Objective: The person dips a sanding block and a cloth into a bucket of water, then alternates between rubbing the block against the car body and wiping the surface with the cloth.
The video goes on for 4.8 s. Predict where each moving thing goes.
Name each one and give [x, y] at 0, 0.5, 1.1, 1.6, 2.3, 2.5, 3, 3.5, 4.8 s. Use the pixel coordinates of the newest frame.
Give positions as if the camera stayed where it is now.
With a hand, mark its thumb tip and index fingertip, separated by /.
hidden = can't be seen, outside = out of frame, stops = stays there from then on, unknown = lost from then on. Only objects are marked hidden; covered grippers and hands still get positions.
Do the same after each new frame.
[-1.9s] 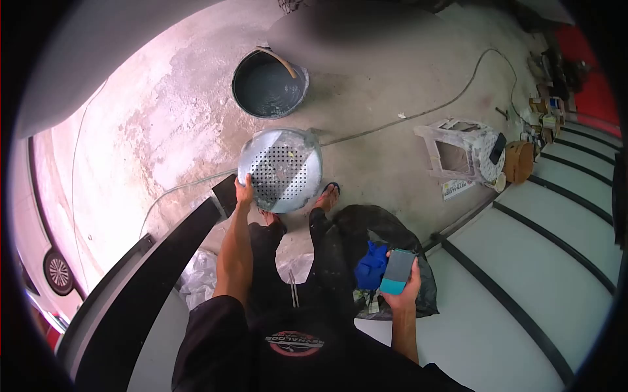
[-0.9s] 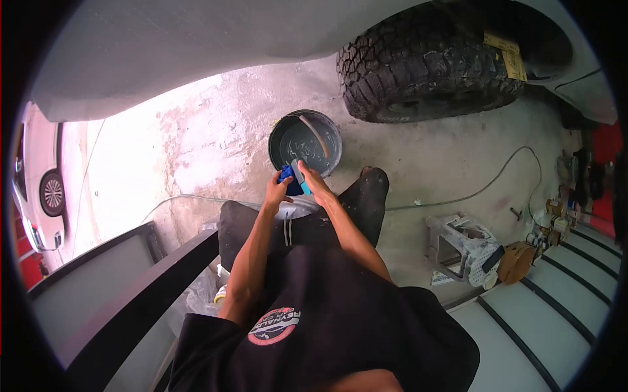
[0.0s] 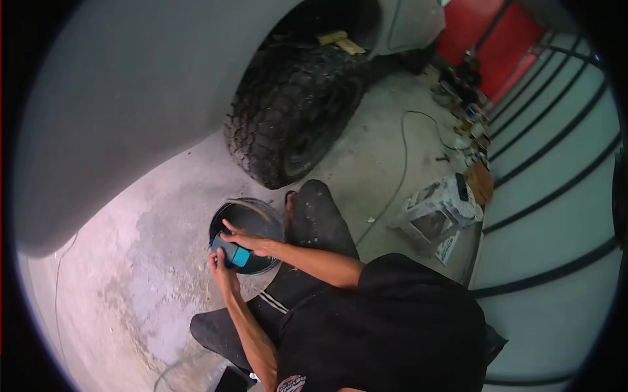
teal sanding block: [233, 253] [245, 226] hidden hidden hidden hidden [52, 262] [49, 253] [47, 249]
blue cloth: [213, 246] [229, 216] [247, 237] [258, 249] [185, 230] [111, 243] [31, 187] [44, 156] hidden
dark gray sandpaper sheet: [225, 249] [240, 222] hidden hidden hidden hidden [54, 261] [51, 252] [49, 249]
left hand: [219, 250]/[221, 249] [233, 223]/[232, 224] [234, 233]/[242, 234] [244, 243]/[252, 246] [176, 226]/[184, 228] [99, 238]/[106, 238] [49, 251]/[53, 255] [42, 248]/[45, 253] [36, 246]/[46, 252]
right hand: [223, 237]/[225, 224] [238, 208]/[234, 223] [246, 217]/[246, 227] [245, 234]/[249, 241] [173, 239]/[172, 226] [107, 256]/[102, 245] [39, 182]/[27, 205] [52, 148]/[37, 172] unknown

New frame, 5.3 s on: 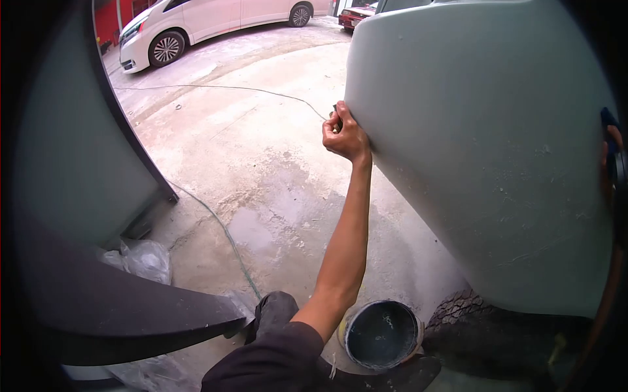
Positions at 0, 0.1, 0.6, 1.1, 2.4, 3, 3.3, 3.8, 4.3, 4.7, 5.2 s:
teal sanding block: [337, 120] [338, 118] [366, 135] [334, 114] [373, 148] [345, 131] [370, 154] [345, 135] [381, 158] [409, 170] [407, 151]
dark gray sandpaper sheet: [337, 121] [338, 120] [367, 140] [334, 114] [373, 151] [345, 132] [370, 156] [345, 136] [381, 163] [409, 176] [406, 158]
left hand: [347, 107]/[347, 120] [348, 109]/[347, 120] [370, 118]/[363, 129] [338, 105]/[343, 119] [371, 133]/[364, 144] [350, 124]/[351, 135] [372, 143]/[372, 153] [350, 127]/[358, 137] [376, 142]/[371, 149] [413, 152]/[397, 156] [421, 144]/[403, 146]

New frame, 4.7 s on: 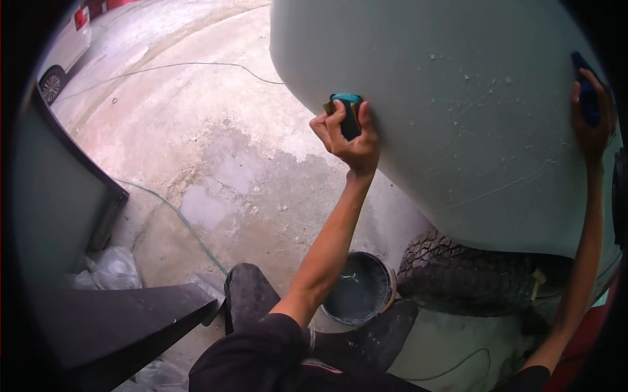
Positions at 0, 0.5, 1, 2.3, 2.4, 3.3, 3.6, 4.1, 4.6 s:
teal sanding block: [346, 113] [342, 93] [286, 28] outside outside [376, 23] [407, 62] [277, 7] [300, 37]
dark gray sandpaper sheet: [347, 120] [341, 100] [287, 32] outside outside [373, 28] [404, 68] [276, 10] [301, 43]
left hand: [348, 93]/[331, 99] [357, 83]/[336, 87] [315, 19]/[295, 27] outside outside [396, 25]/[370, 21] [410, 46]/[384, 42] [311, 1]/[293, 13] [331, 28]/[311, 39]

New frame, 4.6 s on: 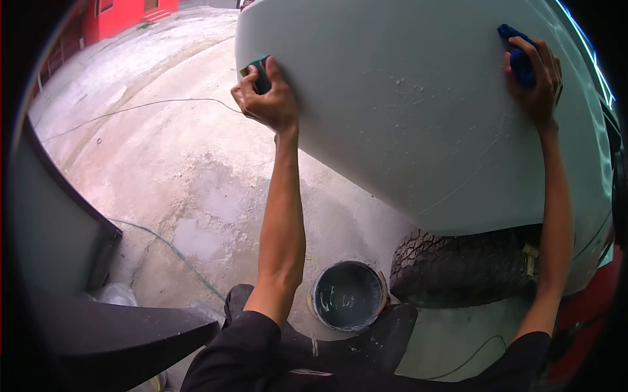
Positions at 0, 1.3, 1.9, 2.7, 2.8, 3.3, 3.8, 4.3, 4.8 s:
teal sanding block: [260, 74] [267, 104] [258, 59] [261, 61] [323, 94] [252, 89] [254, 106] [254, 120] [334, 279]
blue cloth: [519, 58] [518, 56] [518, 56] [519, 59] [519, 61] [520, 65] [519, 59] [523, 70] [377, 256]
dark gray sandpaper sheet: [261, 79] [268, 110] [257, 64] [261, 65] [321, 100] [252, 92] [254, 109] [252, 117] [338, 273]
left hand: [283, 64]/[269, 75] [271, 86]/[260, 95] [267, 46]/[253, 53] [282, 51]/[264, 59] [324, 76]/[301, 80] [271, 77]/[263, 90] [263, 94]/[261, 106] [235, 108]/[246, 114] [339, 267]/[339, 268]
right hand: [512, 56]/[513, 40] [512, 52]/[511, 36] [511, 54]/[511, 38] [507, 53]/[508, 37] [509, 54]/[510, 38] [512, 62]/[515, 49] [510, 54]/[509, 39] [515, 61]/[520, 46] [373, 256]/[377, 247]

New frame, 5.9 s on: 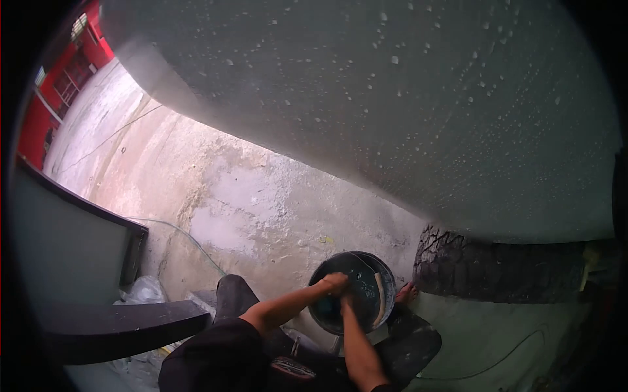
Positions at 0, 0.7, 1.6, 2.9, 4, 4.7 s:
dark gray sandpaper sheet: hidden [322, 298] [343, 293] [313, 263] [99, 54] [96, 48]
left hand: [342, 289]/[342, 286] [323, 284]/[316, 291] [312, 293]/[303, 281] [316, 298]/[313, 282] [295, 288]/[295, 282] [295, 284]/[295, 280]
right hand: [348, 280]/[347, 289] [318, 291]/[310, 288] [343, 297]/[343, 286] [318, 261]/[320, 256] [117, 74]/[92, 52] [118, 65]/[91, 43]

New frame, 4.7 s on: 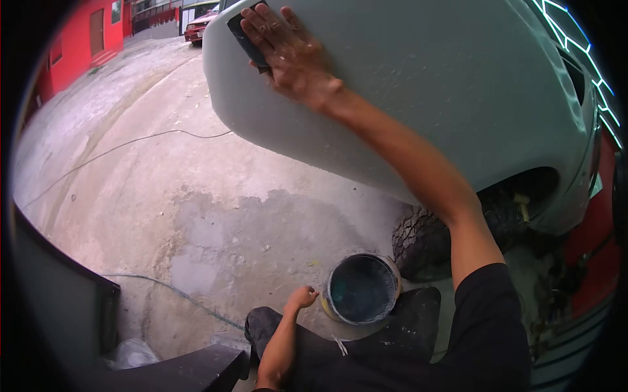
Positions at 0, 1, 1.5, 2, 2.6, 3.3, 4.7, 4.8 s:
dark gray sandpaper sheet: [252, 37] [287, 52] [281, 43] [331, 81] [279, 41] [285, 66] [239, 76] [252, 87]
right hand: [267, 70]/[257, 30] [288, 78]/[292, 29] [281, 70]/[282, 22] [318, 94]/[317, 54] [276, 66]/[276, 20] [276, 88]/[278, 43] [254, 103]/[244, 65] [263, 109]/[253, 73]

